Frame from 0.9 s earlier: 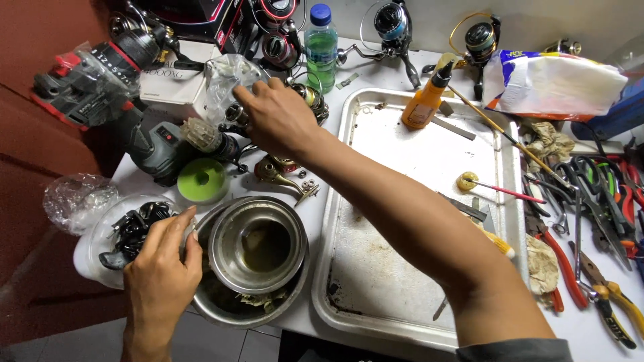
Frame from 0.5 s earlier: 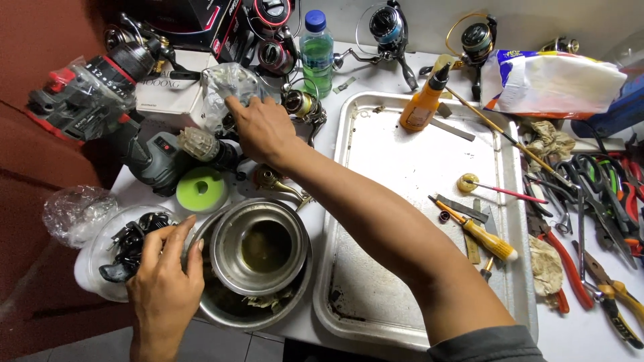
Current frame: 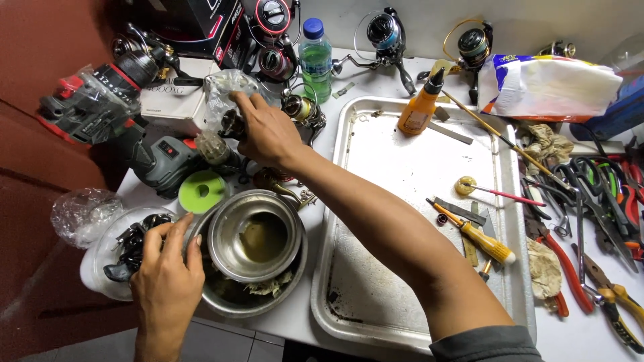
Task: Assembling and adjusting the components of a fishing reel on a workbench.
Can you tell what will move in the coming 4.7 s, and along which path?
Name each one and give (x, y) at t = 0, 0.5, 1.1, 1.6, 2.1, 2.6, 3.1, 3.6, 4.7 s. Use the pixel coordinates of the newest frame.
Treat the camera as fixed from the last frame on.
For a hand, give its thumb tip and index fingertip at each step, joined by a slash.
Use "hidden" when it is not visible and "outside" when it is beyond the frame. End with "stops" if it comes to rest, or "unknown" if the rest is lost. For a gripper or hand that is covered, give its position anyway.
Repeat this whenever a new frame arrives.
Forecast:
black fishing reel: (236, 125) (236, 111) (260, 95) (237, 130) (262, 134) stops
clear plastic bag of reel parts: (229, 92) (229, 92) (229, 92) (229, 92) (216, 97) (210, 74) (251, 19) (485, 252) (407, 254)
yellow-handled screwdriver: (481, 239) (481, 239) (481, 239) (481, 239) (481, 239) (481, 239) (481, 239) (481, 239) (523, 226)
left hand: (198, 240)/(190, 217) (191, 238)/(190, 214) (189, 221)/(184, 200) (254, 192)/(238, 144) (270, 194)/(264, 164) (260, 184)/(263, 170) (268, 172)/(261, 147) (460, 275)/(437, 169) (370, 226)/(389, 198)
right hand: (245, 147)/(232, 95) (235, 137)/(232, 73) (265, 123)/(259, 52) (239, 148)/(242, 116) (231, 97)/(229, 82) (222, 51)/(220, 53) outside (456, 183)/(449, 185) (513, 232)/(521, 224)

